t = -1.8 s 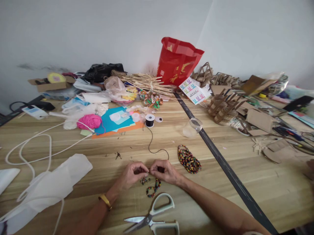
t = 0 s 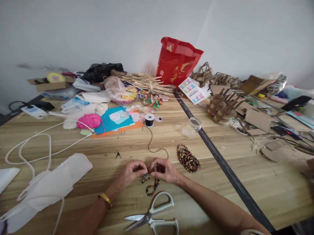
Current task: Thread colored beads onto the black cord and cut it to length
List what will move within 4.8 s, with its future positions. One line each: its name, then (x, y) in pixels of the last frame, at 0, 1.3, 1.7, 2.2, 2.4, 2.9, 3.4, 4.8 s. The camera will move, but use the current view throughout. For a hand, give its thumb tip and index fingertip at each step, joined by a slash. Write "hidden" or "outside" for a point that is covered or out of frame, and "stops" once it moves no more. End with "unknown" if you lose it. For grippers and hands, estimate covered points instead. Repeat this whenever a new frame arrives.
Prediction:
left hand: (148, 171)/(146, 174) (142, 181)/(143, 185) (143, 178)/(143, 183) (141, 178)/(143, 179) (141, 176)/(142, 179) (143, 180)/(143, 182) (143, 178)/(143, 181) (146, 171)/(147, 170)

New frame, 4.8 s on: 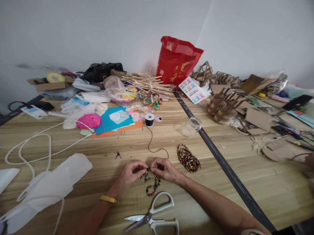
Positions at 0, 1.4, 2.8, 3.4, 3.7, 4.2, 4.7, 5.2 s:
left hand: (147, 171)/(147, 170) (147, 171)/(147, 172) (148, 169)/(151, 170) (148, 165)/(151, 164) (147, 167)/(149, 166) (148, 169)/(148, 169) stops

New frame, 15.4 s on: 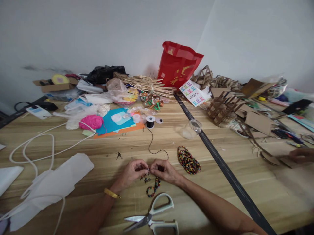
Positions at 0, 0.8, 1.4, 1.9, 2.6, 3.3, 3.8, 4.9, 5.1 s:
right hand: (150, 172)/(152, 174) (150, 172)/(152, 174) (150, 172)/(152, 174) (150, 172)/(152, 174) (149, 173)/(151, 173) (149, 174)/(151, 173) (153, 165)/(156, 171) (150, 173)/(151, 174) (150, 172)/(151, 173)

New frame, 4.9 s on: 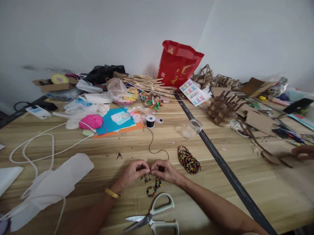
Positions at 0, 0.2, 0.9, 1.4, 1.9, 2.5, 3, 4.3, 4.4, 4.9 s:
left hand: (150, 171)/(148, 173) (150, 171)/(148, 173) (151, 179)/(153, 175) (153, 178)/(153, 177) (150, 176)/(151, 178) (146, 167)/(149, 168) (147, 169)/(147, 169) (145, 167)/(145, 171) (143, 168)/(143, 171) (140, 172)/(141, 176)

